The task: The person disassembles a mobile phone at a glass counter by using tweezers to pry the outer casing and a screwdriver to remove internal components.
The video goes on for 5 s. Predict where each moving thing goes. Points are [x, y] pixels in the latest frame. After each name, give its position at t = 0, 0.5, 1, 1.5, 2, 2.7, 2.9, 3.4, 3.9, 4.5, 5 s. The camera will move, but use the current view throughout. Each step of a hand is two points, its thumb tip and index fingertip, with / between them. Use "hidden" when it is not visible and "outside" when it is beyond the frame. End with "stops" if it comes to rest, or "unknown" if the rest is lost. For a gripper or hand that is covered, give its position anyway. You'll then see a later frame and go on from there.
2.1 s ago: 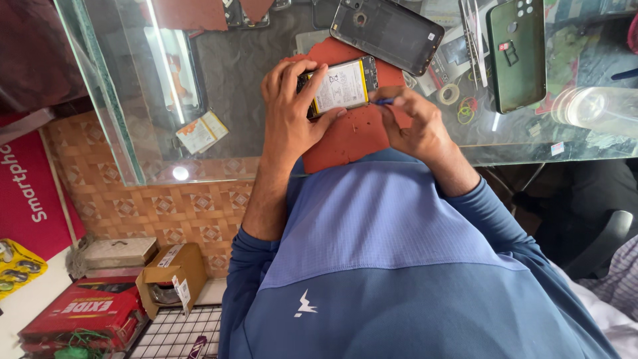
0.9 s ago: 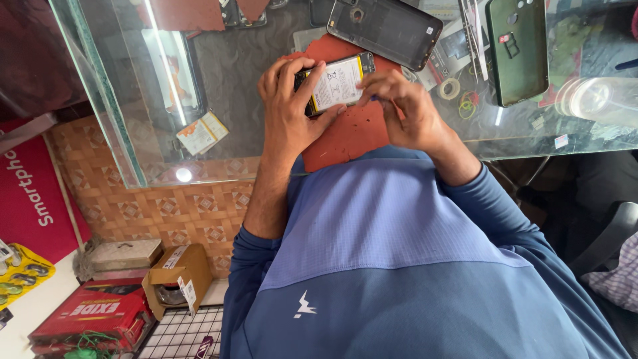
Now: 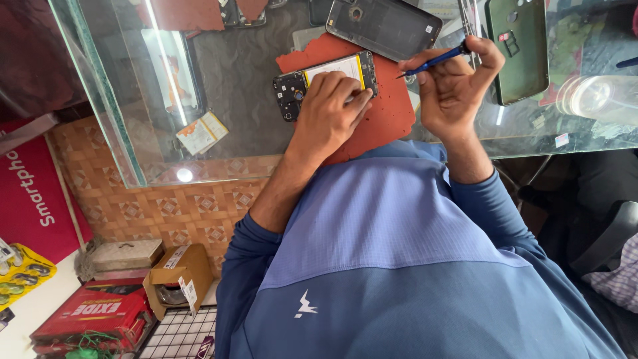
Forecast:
blue precision screwdriver: [435, 61] [489, 59] [498, 53] [483, 39] [402, 130] [397, 123] [400, 116] [409, 104] [463, 70] [406, 75] [401, 83]
metal tweezers: [466, 28] [466, 28] [466, 28] [471, 33] [396, 109] [390, 103] [394, 96] [406, 86] [460, 83] [461, 88] [461, 88]
left hand: [368, 106]/[368, 94] [364, 99]/[359, 101] [356, 96]/[356, 100] [360, 91]/[354, 94] [372, 34]/[372, 29] [374, 29]/[372, 24] [371, 34]/[372, 29] [376, 28]/[374, 26] [374, 32]/[382, 18] [366, 119]/[355, 80] [369, 118]/[357, 82]
right hand: [420, 72]/[465, 47] [469, 65]/[534, 40] [489, 65]/[506, 36] [485, 48]/[492, 42] [394, 126]/[401, 116] [392, 117]/[395, 111] [396, 115]/[399, 108] [407, 105]/[413, 98] [463, 79]/[464, 72] [396, 83]/[434, 68] [389, 89]/[416, 74]

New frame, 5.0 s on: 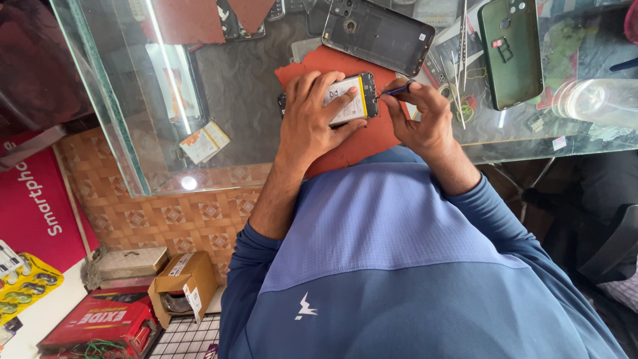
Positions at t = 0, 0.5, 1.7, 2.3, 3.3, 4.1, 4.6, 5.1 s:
blue precision screwdriver: [396, 91] [384, 104] [377, 99] [382, 98] [425, 60] [433, 54] [398, 84] [378, 98]
right hand: [385, 97]/[410, 82] [378, 108]/[386, 101] [374, 106]/[383, 93] [382, 102]/[387, 89] [415, 69]/[454, 38] [416, 59]/[441, 37] [389, 93]/[421, 80] [373, 103]/[391, 95]

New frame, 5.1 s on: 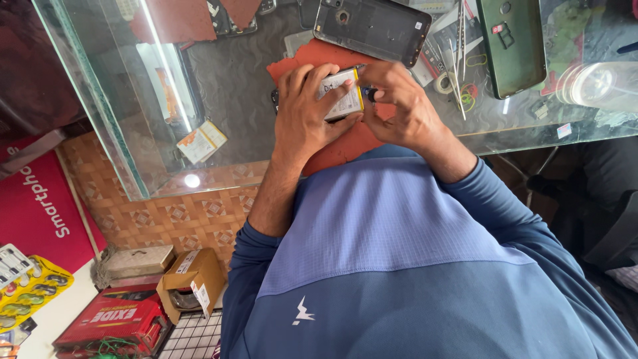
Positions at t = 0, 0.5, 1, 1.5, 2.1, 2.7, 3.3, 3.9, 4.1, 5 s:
blue precision screwdriver: [371, 93] [367, 82] [373, 91] [375, 76] [339, 124] [382, 85] [386, 76] [371, 83] [375, 77] [401, 86]
left hand: [363, 116]/[349, 82] [363, 116]/[348, 81] [361, 117]/[348, 82] [359, 118]/[346, 83] [361, 114]/[349, 83] [367, 132]/[343, 75] [371, 111]/[350, 68] [367, 109]/[350, 66] [366, 105]/[351, 69] [380, 81]/[378, 81]
right hand: [366, 98]/[384, 89] [358, 89]/[366, 75] [371, 93]/[374, 75] [364, 89]/[375, 65] [364, 101]/[354, 84] [368, 99]/[374, 77] [373, 87]/[403, 62] [366, 92]/[375, 73] [373, 87]/[383, 60] [394, 87]/[394, 78]

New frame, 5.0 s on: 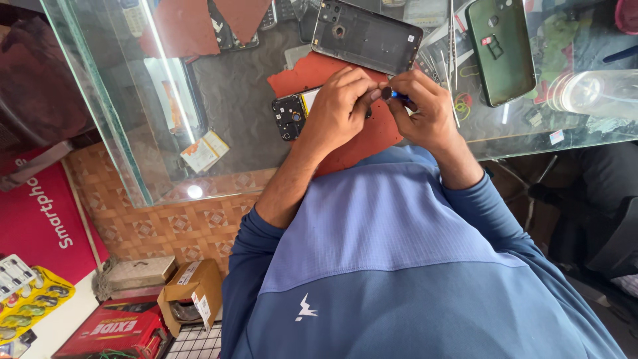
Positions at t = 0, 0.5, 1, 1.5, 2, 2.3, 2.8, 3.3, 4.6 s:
blue precision screwdriver: [398, 96] [400, 46] [396, 71] [380, 86] [370, 92] [373, 87] [381, 73] [377, 77] [370, 87]
left hand: [378, 91]/[376, 91] [373, 78]/[368, 69] [371, 127]/[354, 78] [372, 126]/[348, 63] [371, 123]/[342, 58] [372, 123]/[341, 58] [373, 123]/[342, 58] stops
right hand: [392, 96]/[391, 88] [401, 56]/[405, 46] [390, 77]/[407, 62] [371, 93]/[390, 79] [368, 96]/[374, 84] [371, 91]/[377, 74] [367, 86]/[384, 65] [371, 89]/[387, 63] [371, 86]/[377, 75]

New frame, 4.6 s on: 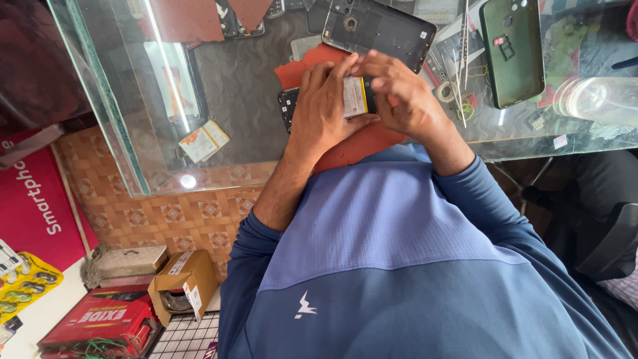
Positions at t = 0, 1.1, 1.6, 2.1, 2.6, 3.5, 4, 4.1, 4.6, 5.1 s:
blue precision screwdriver: [375, 82] [373, 75] [376, 69] [385, 55] [391, 67] [448, 18] [401, 65] [404, 65] [451, 25] [395, 52]
right hand: [376, 81]/[383, 70] [365, 77]/[385, 59] [380, 75]/[385, 55] [371, 72]/[391, 40] [388, 72]/[396, 45] [427, 25]/[441, 12] [389, 73]/[404, 61] [390, 73]/[404, 59] [436, 31]/[453, 22] [386, 61]/[425, 26]

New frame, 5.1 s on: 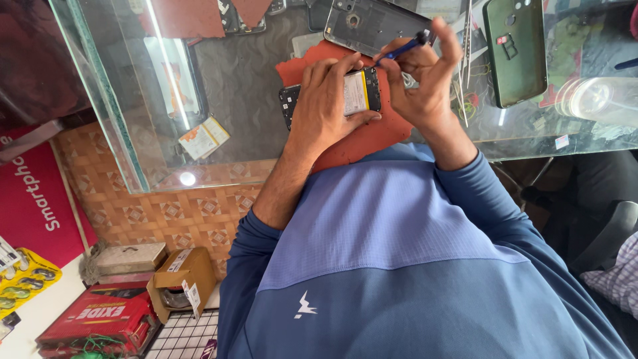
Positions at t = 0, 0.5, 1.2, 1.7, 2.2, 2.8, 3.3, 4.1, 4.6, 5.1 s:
blue precision screwdriver: [398, 51] [372, 70] [369, 72] [374, 63] [379, 65] [377, 59] [396, 65] [447, 69] [427, 76] [424, 76]
left hand: [379, 121]/[355, 56] [373, 119]/[353, 52] [379, 117]/[340, 51] [378, 117]/[340, 50] [380, 119]/[341, 48] [379, 120]/[342, 49] [373, 94]/[356, 48] [359, 69]/[364, 65] [368, 54]/[383, 27] [372, 124]/[361, 68]
right hand: [388, 60]/[429, 25] [371, 72]/[385, 57] [365, 69]/[376, 58] [366, 72]/[381, 51] [371, 68]/[379, 53] [373, 68]/[385, 44] [394, 65]/[400, 40] [429, 64]/[436, 62] [413, 82]/[429, 67] [412, 79]/[427, 65]

